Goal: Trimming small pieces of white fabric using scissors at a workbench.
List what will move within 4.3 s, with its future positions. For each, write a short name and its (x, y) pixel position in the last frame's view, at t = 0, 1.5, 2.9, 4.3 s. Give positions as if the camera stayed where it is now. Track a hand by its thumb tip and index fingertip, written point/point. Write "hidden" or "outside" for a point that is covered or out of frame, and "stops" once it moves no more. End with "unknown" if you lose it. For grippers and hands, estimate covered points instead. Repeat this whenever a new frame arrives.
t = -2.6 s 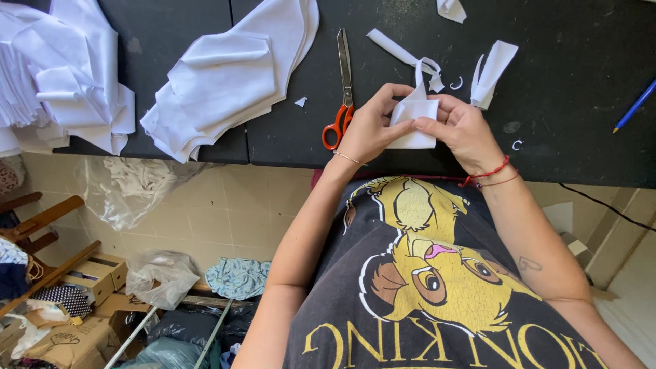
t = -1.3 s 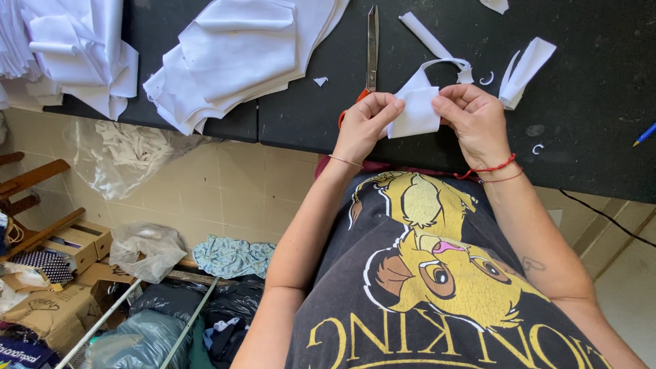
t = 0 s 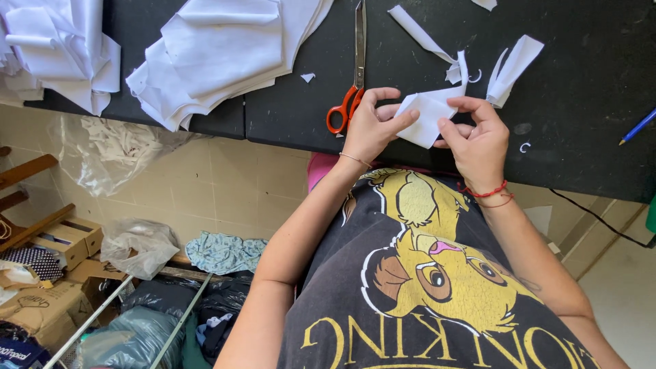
orange-handled scissors: (357, 84) (362, 151) (352, 148) (299, 87)
small folded white fabric square: (428, 115) (295, 117) (302, 130) (291, 135)
left hand: (420, 113)/(398, 95) (288, 106)/(286, 103) (303, 120)/(308, 115) (297, 138)/(290, 125)
right hand: (445, 119)/(452, 100) (370, 182)/(374, 158) (361, 185)/(361, 147) (294, 121)/(303, 93)

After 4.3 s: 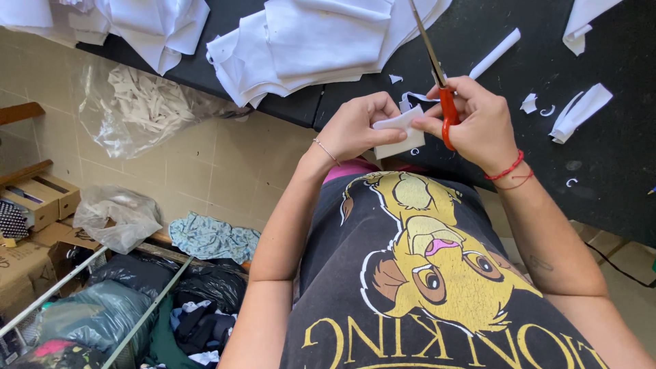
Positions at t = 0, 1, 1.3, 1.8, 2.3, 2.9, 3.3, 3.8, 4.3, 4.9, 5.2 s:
orange-handled scissors: (444, 90) (424, 132) (425, 132) (434, 127) (453, 131) (489, 124) (533, 136) (474, 223) (466, 187) stops
small folded white fabric square: (400, 133) (385, 61) (384, 60) (403, 76) (419, 90) (416, 141) (463, 133) (468, 132) (468, 136) (467, 138) (463, 140)
left hand: (404, 137)/(398, 123) (376, 65)/(378, 50) (376, 65)/(377, 51) (396, 83)/(398, 70) (411, 90)/(412, 73) (429, 131)/(418, 132) (453, 130)/(450, 112) (452, 139)/(462, 108) (458, 138)/(461, 109) (456, 139)/(459, 112) (454, 140)/(459, 114)
right hand: (412, 120)/(428, 96) (461, 174)/(394, 140) (435, 172)/(405, 145) (439, 170)/(413, 139) (447, 169)/(429, 140) (443, 171)/(463, 139) (481, 144)/(506, 141) (479, 249)/(457, 228) (457, 206)/(442, 198) (463, 202)/(443, 193) (449, 210)/(444, 196)

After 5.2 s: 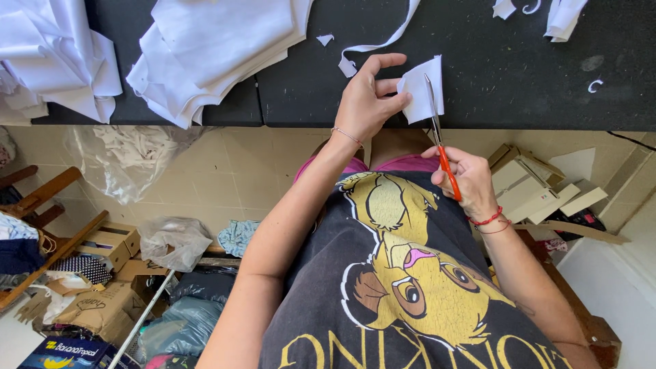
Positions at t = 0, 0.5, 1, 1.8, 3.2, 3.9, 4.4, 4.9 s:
orange-handled scissors: (441, 146) (436, 148) (434, 143) (428, 131) (481, 73) stops
small folded white fabric square: (421, 90) (417, 92) (415, 99) (411, 108) (212, 33) stops
small white fabric cutting: hidden hidden hidden hidden (404, 113) (219, 47) hidden hidden
stack of white garment panels: (217, 49) (217, 49) (217, 49) (217, 49) (217, 49) (217, 49) (203, 31) (210, 16)
left hand: (408, 96)/(404, 62) (411, 91)/(403, 77) (412, 98)/(404, 80) (405, 98)/(401, 95) (194, 46)/(157, 20) (156, 107)/(127, 118) (203, 113)/(209, 101) (191, 80)/(195, 91)
right hand: (428, 176)/(426, 158) (421, 177)/(422, 159) (420, 172)/(419, 154) (415, 157)/(421, 135) (407, 118)/(423, 86) (220, 72)/(210, 30) (205, 74)/(187, 64) (221, 73)/(187, 50)

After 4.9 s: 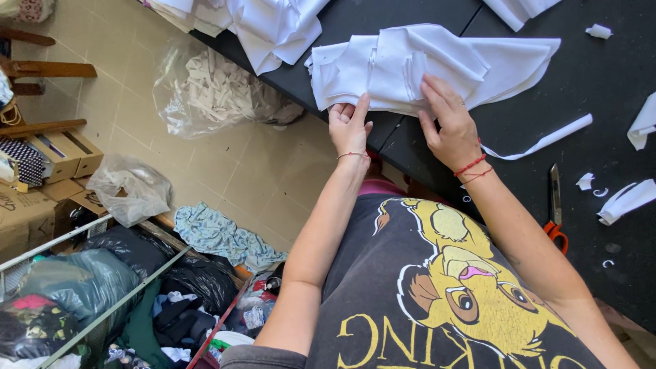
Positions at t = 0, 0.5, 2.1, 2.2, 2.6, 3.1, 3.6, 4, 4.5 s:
long thin white fabric strip: (545, 140) (545, 140) (545, 140) (545, 140) (545, 140) (545, 140) (537, 136) (535, 131) (516, 128)
narrow folded white fabric scrap: (627, 201) (627, 201) (627, 201) (627, 201) (627, 201) (627, 201) (619, 195) (621, 183) (529, 156)
stack of white garment panels: (422, 70) (488, 78) hidden hidden hidden hidden hidden hidden hidden
left hand: (369, 94)/(348, 99) (465, 116)/(482, 72) unknown
right hand: (418, 108)/(419, 84) (452, 120)/(447, 126) (622, 164)/(611, 154) (614, 170)/(605, 159) (602, 174)/(598, 163) (615, 188)/(618, 185) (648, 198)/outside (634, 180)/(650, 180) (574, 144)/(587, 143)

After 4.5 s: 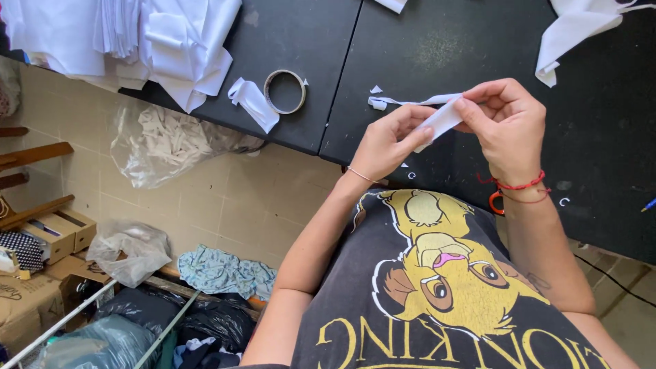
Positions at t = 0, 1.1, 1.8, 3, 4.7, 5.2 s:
narrow folded white fabric scrap: (439, 122) (453, 120) stops
stack of white garment panels: hidden hidden outside outside (349, 36) (338, 44)
white fabric sleeve pieces: (392, 5) (392, 5) (392, 5) (392, 5) (392, 5) outside
left hand: (430, 132)/(438, 116) (258, 84)/(262, 74) outside (233, 26)/outside outside outside
right hand: (455, 102)/(466, 97) (488, 104)/(491, 94) (267, 21)/(264, 7) outside unknown

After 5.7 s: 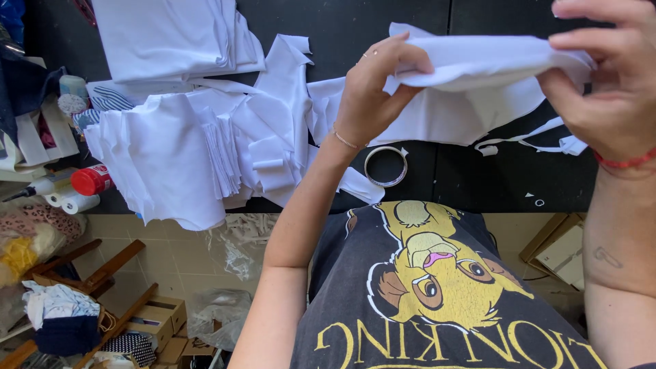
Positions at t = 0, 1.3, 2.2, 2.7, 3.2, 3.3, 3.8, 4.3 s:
orange-handled scissors: hidden (652, 171) (631, 193) (550, 210) (547, 207) (543, 208) (544, 199) (556, 209)
narrow folded white fabric scrap: (572, 146) (572, 146) (508, 134) (490, 147) (491, 157) (487, 160) (494, 162) (495, 175)
white fabric sleeve pieces: (487, 62) (452, 103) stops
left hand: (423, 78)/(425, 73) (546, 139)/(550, 140) (510, 139)/(493, 130) (483, 152)/(469, 147) (499, 164)/(481, 161) (501, 164)/(481, 162) (509, 163)/(489, 156) (506, 175)/(490, 170)
right hand: (537, 58)/(556, 41) (649, 194)/(655, 173) (602, 218)/(603, 207) (549, 230)/(524, 213) (534, 229)/(517, 209) (531, 231)/(516, 209) (521, 227)/(512, 193) (546, 238)/(533, 210)

